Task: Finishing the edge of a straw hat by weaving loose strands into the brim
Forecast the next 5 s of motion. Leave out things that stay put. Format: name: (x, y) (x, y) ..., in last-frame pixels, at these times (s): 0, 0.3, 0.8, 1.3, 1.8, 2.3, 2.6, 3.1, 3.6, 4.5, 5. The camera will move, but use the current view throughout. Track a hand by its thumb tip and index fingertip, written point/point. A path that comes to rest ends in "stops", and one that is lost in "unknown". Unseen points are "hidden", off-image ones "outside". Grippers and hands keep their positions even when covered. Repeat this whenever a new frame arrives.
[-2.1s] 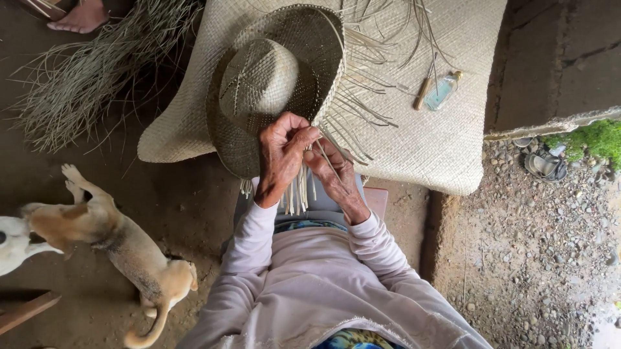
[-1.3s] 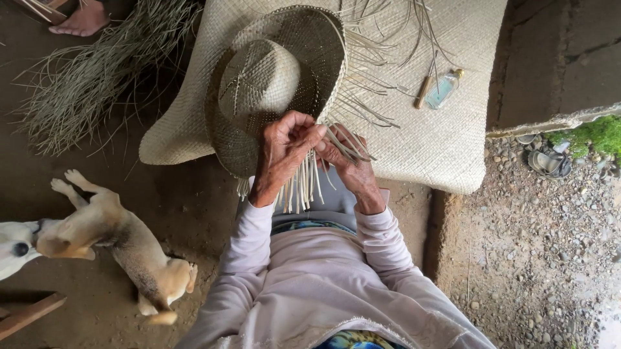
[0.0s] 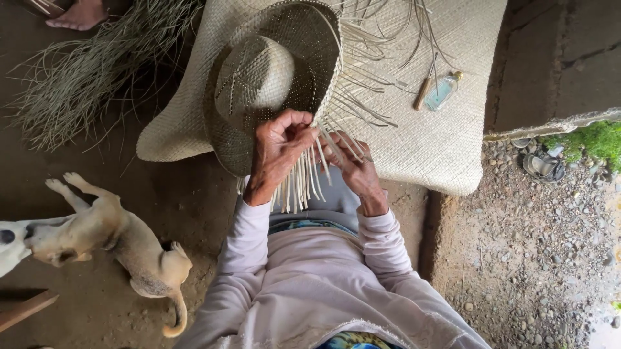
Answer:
right hand: (327, 151)/(323, 151) (318, 143)/(319, 146) (301, 152)/(308, 165) (302, 163)/(306, 169) (321, 142)/(322, 146) (307, 152)/(310, 164) (306, 159)/(308, 169) (320, 146)/(313, 156) (311, 151)/(314, 163) (325, 144)/(317, 150) (306, 150)/(305, 158)

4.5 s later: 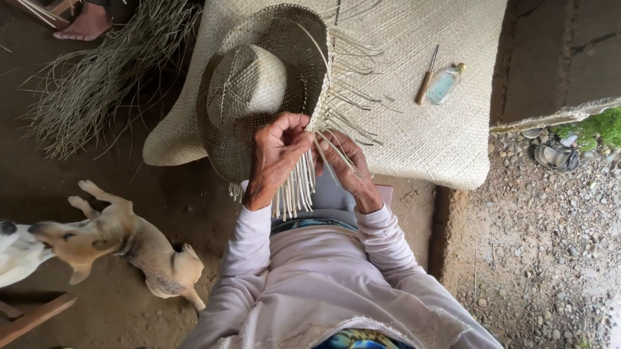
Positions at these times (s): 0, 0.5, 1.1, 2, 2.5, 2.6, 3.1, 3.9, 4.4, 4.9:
woven straw hat: (264, 94) (262, 97) (258, 97) (259, 101) (257, 100) (256, 98) (259, 100) (256, 104) (253, 102) (258, 86)
left hand: (311, 134)/(309, 126) (318, 132)/(314, 135) (307, 129)/(302, 132) (314, 133)/(308, 136) (312, 130)/(306, 131) (311, 127)/(304, 127) (329, 139)/(325, 134) (314, 132)/(306, 135) (309, 131)/(303, 135) (313, 126)/(310, 122)
right hand: (320, 143)/(313, 150) (301, 151)/(302, 159) (299, 162)/(304, 172) (302, 152)/(304, 161) (300, 161)/(303, 168) (299, 167)/(302, 168) (319, 146)/(316, 158) (309, 150)/(312, 163) (301, 159)/(303, 171) (322, 139)/(310, 137)

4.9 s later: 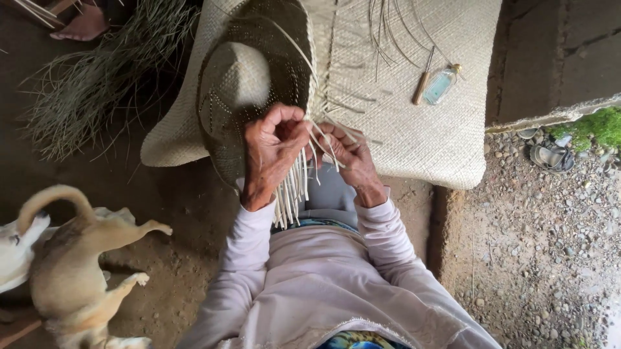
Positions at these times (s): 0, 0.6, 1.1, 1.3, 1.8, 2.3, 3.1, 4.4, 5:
woven straw hat: (256, 85) (292, 41) (306, 43) (308, 44) (307, 48) (305, 52) (308, 44) (306, 55) (300, 57)
left hand: (311, 124)/(308, 120) (317, 101)/(313, 94) (322, 106)/(320, 106) (320, 111)/(317, 112) (316, 109)/(311, 111) (304, 111)/(299, 115) (319, 116)/(318, 114) (324, 127)/(319, 117) (308, 120)/(305, 126)
right hand: (320, 138)/(308, 135) (321, 116)/(319, 116) (309, 119)/(317, 136) (314, 119)/(322, 136) (308, 125)/(313, 139) (298, 142)/(304, 149) (316, 131)/(318, 135) (317, 136)/(318, 141) (295, 145)/(297, 152)

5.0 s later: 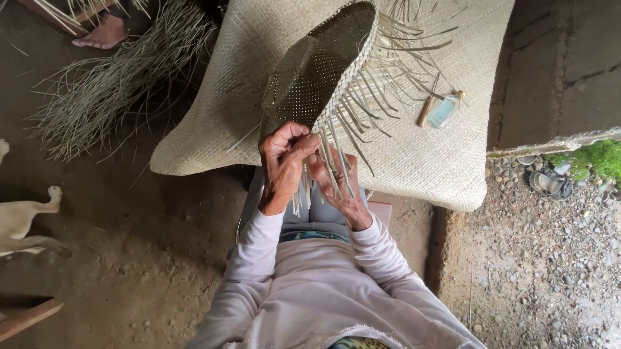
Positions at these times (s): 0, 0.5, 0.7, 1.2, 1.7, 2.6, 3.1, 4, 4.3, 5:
woven straw hat: (316, 76) (315, 75) (317, 74) (314, 78) (317, 80) (318, 84) (314, 85) (315, 80) (317, 82) (307, 86)
left hand: (320, 135)/(317, 140) (315, 130)/(311, 129) (325, 138)/(320, 129) (327, 139)/(321, 139) (322, 137)/(315, 138) (340, 149)/(335, 145) (331, 144)/(324, 148) (327, 141)/(323, 132) (329, 145)/(328, 134) (316, 138)/(311, 141)
right hand: (306, 157)/(307, 165) (316, 170)/(312, 171) (330, 155)/(326, 153) (319, 155)/(327, 167) (315, 163)/(323, 180) (326, 158)/(328, 165) (310, 159)/(316, 172) (334, 154)/(329, 159) (327, 156)/(327, 164) (319, 164)/(322, 176)

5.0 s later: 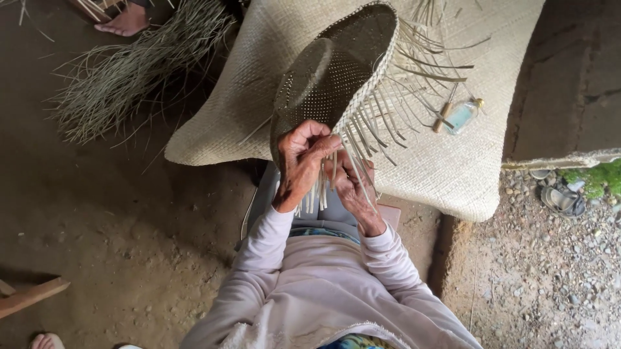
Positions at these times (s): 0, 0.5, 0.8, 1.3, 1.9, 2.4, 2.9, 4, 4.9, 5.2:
woven straw hat: (331, 81) (332, 77) (338, 79) (339, 80) (336, 81) (387, 81) (384, 64) (345, 62) (342, 68) (340, 68)
left hand: (337, 135)/(331, 137) (341, 131)/(335, 127) (347, 139)/(343, 131) (363, 145)/(354, 149) (346, 137)/(340, 138) (394, 144)/(397, 133) (392, 129)/(393, 119) (358, 117)/(351, 121) (353, 137)/(344, 142) (354, 132)/(349, 140)
right hand: (335, 162)/(337, 174) (329, 173)/(331, 177) (345, 155)/(343, 163) (352, 164)/(341, 169) (332, 171)/(333, 177) (405, 150)/(393, 159) (390, 139)/(392, 136) (349, 154)/(348, 167) (349, 149)/(352, 161) (337, 158)/(342, 170)

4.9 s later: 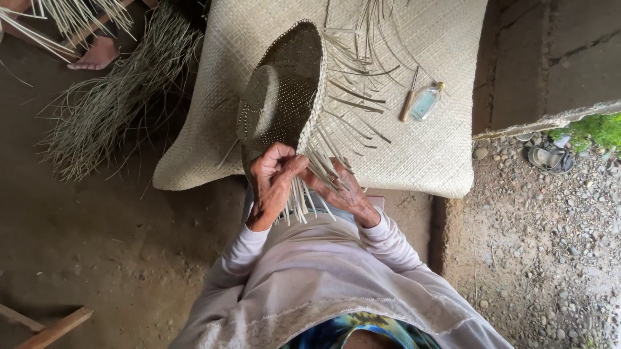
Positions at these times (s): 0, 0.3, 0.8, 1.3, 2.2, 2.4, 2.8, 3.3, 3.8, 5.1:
left hand: (304, 157)/(298, 162) (303, 154)/(300, 162) (302, 155)/(296, 149) (310, 160)/(303, 160) (298, 155)/(294, 153) (300, 156)/(293, 149) (312, 161)/(304, 156) (307, 156)/(300, 157) (298, 152)/(293, 144) (304, 155)/(299, 159)
right hand: (301, 170)/(308, 179) (295, 177)/(303, 187) (305, 178)/(311, 186) (299, 177)/(303, 183) (298, 191)/(299, 193) (308, 182)/(307, 182) (303, 172)/(309, 180) (295, 178)/(298, 181) (314, 175)/(306, 177) (294, 178)/(304, 192)

